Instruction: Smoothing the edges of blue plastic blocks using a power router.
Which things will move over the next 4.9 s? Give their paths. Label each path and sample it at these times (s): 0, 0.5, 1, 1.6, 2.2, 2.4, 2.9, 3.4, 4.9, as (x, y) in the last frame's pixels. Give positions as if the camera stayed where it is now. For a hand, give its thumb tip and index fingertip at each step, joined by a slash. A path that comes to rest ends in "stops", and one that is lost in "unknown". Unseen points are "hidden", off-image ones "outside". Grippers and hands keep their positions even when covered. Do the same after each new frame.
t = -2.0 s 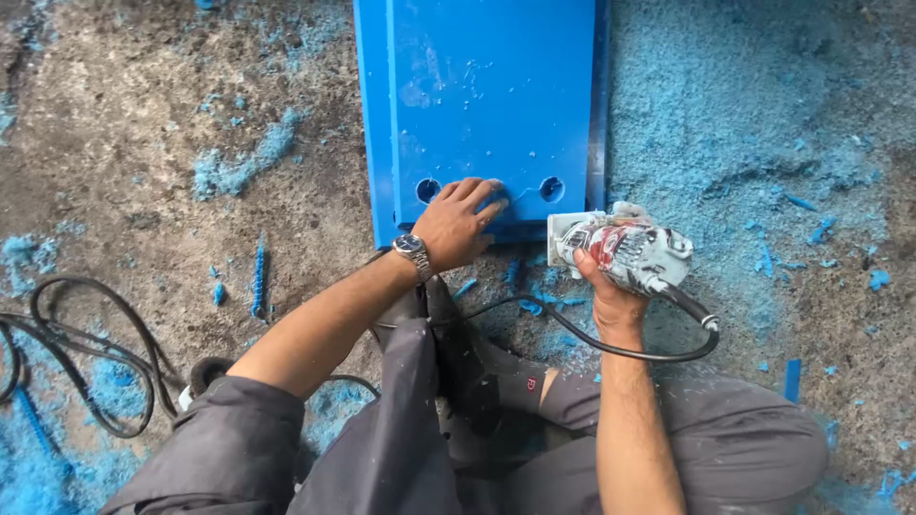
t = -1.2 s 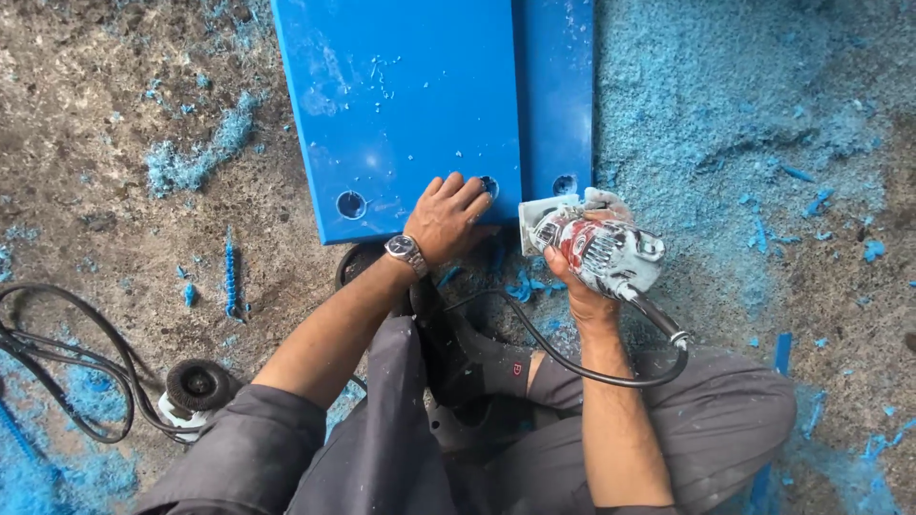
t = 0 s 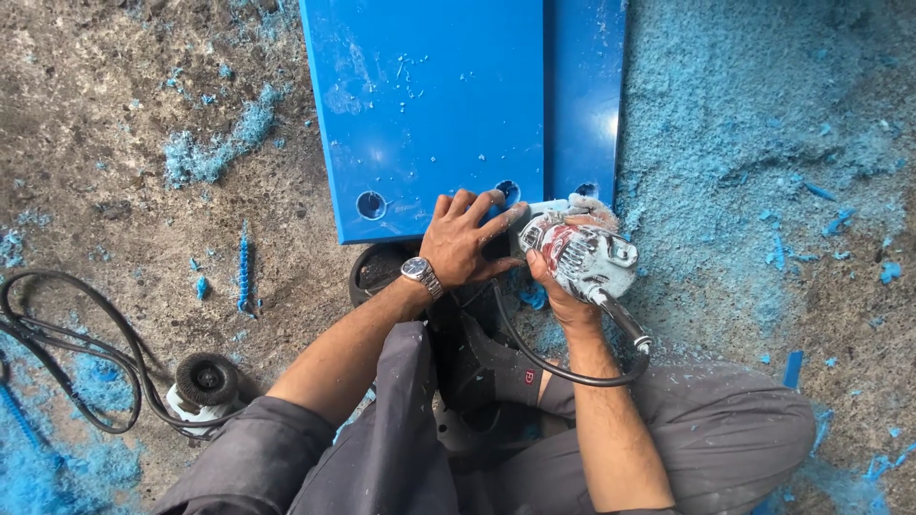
corded white and red power router: (580, 253) (584, 255) (582, 252) (585, 249) (584, 244) (584, 244) (583, 237) (584, 232) (581, 205)
left hand: (516, 267)/(525, 205) (517, 267)/(526, 206) (519, 265)/(526, 204) (519, 263)/(497, 201) (519, 261)/(497, 207) stops
right hand: (529, 258)/(558, 228) (531, 259)/(572, 224) (531, 257)/(571, 223) (533, 253)/(575, 218) (532, 251)/(574, 215) (533, 250)/(575, 215) (534, 245)/(572, 207) (533, 239)/(567, 206) (531, 217)/(571, 180)

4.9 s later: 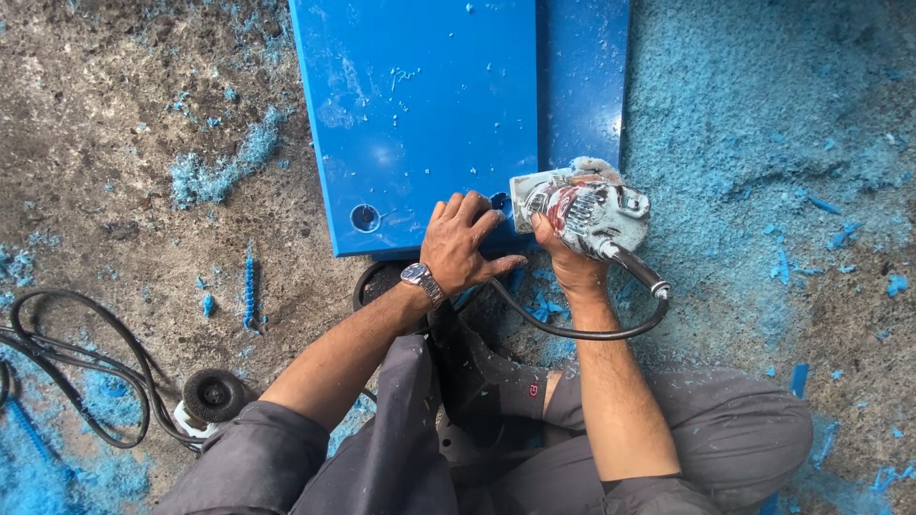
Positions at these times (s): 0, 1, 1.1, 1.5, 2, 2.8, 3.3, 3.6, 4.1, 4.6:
corded white and red power router: (585, 210) (588, 192) (586, 190) (589, 184) (590, 176) (593, 164) (592, 155) (592, 147) (591, 137) (592, 127)
right hand: (535, 222)/(575, 186) (538, 208)/(572, 174) (536, 204)/(569, 175) (536, 198)/(575, 165) (535, 191)/(570, 159) (537, 178)/(577, 146) (536, 168)/(577, 135) (535, 161)/(580, 123) (535, 152)/(575, 121) (535, 142)/(579, 107)

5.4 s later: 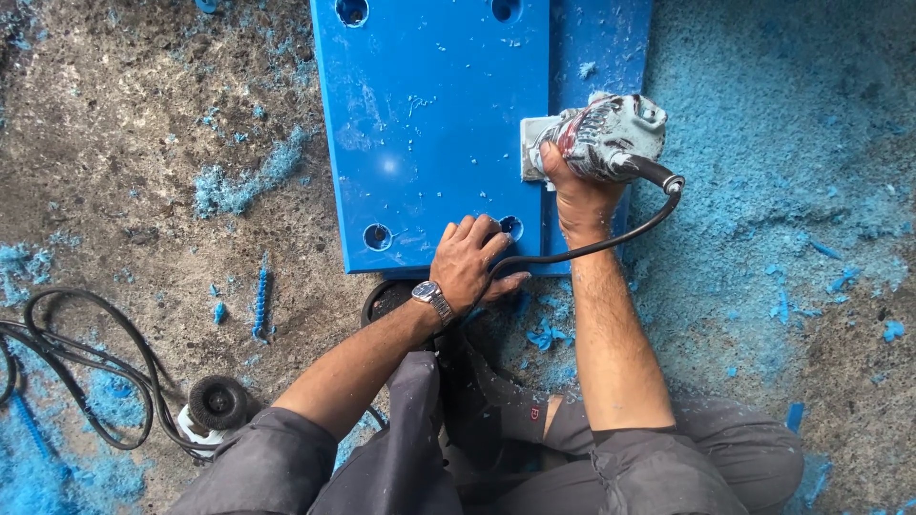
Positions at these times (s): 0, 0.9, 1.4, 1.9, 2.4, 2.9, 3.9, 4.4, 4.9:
corded white and red power router: (600, 139) (604, 117) (606, 106) (607, 96) (606, 191) (609, 237) (604, 212) (603, 202) (605, 198)
blue plastic block with four holes: (437, 123) (437, 123) (437, 123) (436, 123) (446, 163) (446, 196) stops
left hand: (525, 278)/(505, 243) (524, 278)/(507, 242) (524, 277)/(505, 243) (521, 270)/(507, 243) (519, 305)/(508, 289) (430, 256)/(432, 225) (469, 178)/(485, 40) (472, 187)/(486, 44) (472, 185)/(486, 47)
right hand: (544, 153)/(591, 120) (547, 133)/(593, 101) (548, 122)/(600, 89) (549, 111)/(600, 79) (556, 195)/(600, 167) (553, 242)/(606, 208) (551, 217)/(603, 181) (550, 208)/(596, 175) (551, 203)/(600, 168)

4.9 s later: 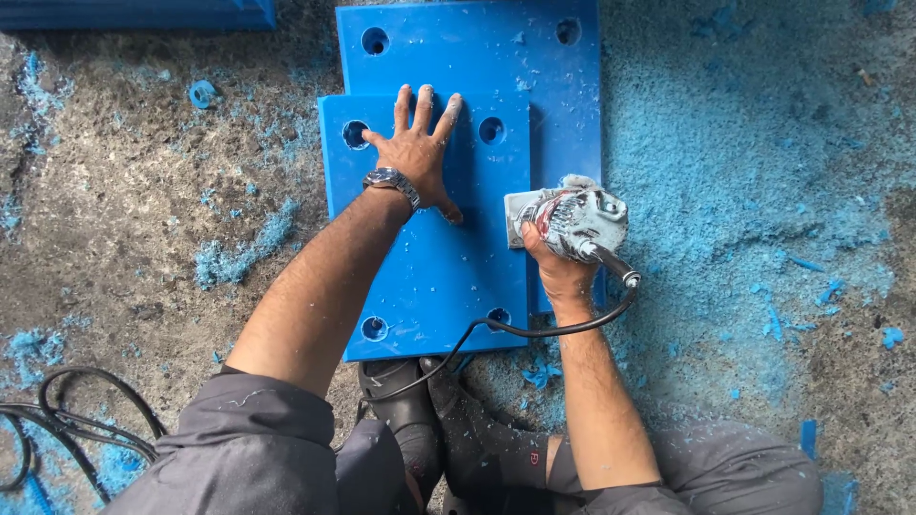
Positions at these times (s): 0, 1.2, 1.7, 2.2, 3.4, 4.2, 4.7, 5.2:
corded white and red power router: (572, 222) (575, 200) (576, 193) (578, 184) (581, 158) (584, 141) (586, 132) (587, 123)
right hand: (524, 230)/(566, 197) (527, 211)/(569, 176) (525, 204)/(574, 165) (528, 195)/(574, 159) (527, 171)/(575, 134) (528, 158)/(577, 124) (529, 150)/(582, 115) (531, 139)/(582, 105)

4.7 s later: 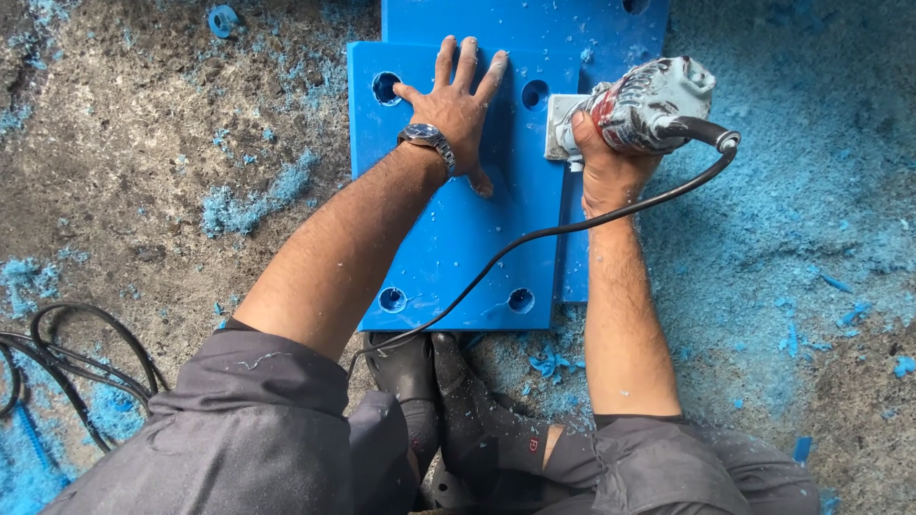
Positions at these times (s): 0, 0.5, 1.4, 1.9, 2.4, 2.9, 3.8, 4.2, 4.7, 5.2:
corded white and red power router: (640, 109) (642, 98) (647, 75) (652, 61) (654, 55) (658, 43) (650, 30) stops
right hand: (576, 123)/(636, 91) (580, 111)/(639, 80) (583, 96)/(646, 62) (588, 86)/(663, 53) (588, 75)/(658, 40) (590, 66)/(664, 29) (593, 46)/(658, 9) (594, 41)/(658, 6) stops

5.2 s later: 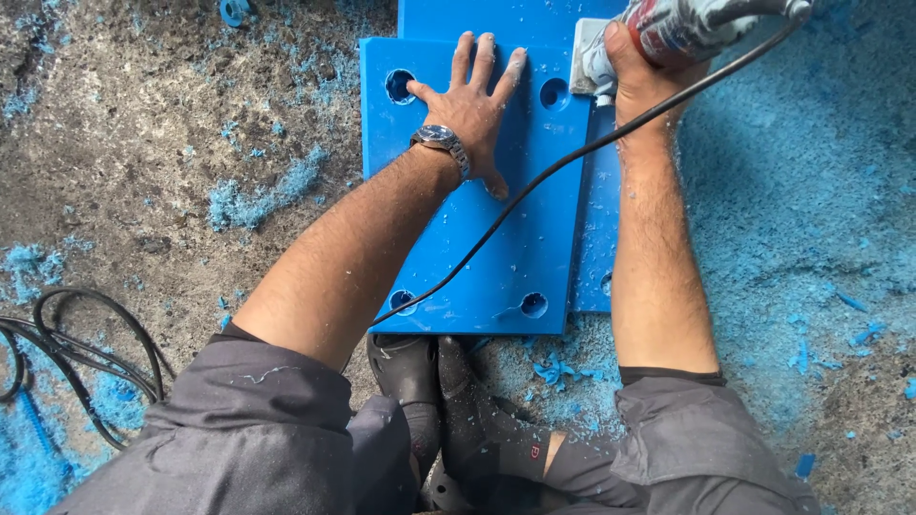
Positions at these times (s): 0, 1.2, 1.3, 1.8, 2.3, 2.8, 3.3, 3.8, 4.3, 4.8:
corded white and red power router: (668, 31) (689, 303) (701, 333) (669, 335) (635, 354) (594, 328) (583, 310) (582, 310) (591, 310) (590, 311)
blue plastic block with four holes: (474, 192) (439, 207) (441, 210) (442, 181) (437, 186) (409, 165) stops
left hand: (499, 192)/(522, 57) (553, 210)/(538, 117) (540, 186)/(530, 106) (529, 281)/(573, 235) (492, 313)/(519, 291) (493, 289)/(508, 245) (513, 325)/(519, 255) (513, 316)/(523, 259) (518, 316)/(531, 259) (517, 314)/(524, 254)
right hand: (613, 41)/(678, 8) (635, 296)/(708, 274) (645, 321)/(717, 300) (619, 333)/(682, 302) (584, 355)/(642, 320) (544, 332)/(594, 298) (530, 317)/(571, 281) (530, 314)/(569, 280) (538, 313)/(581, 279) (537, 310)/(584, 279)

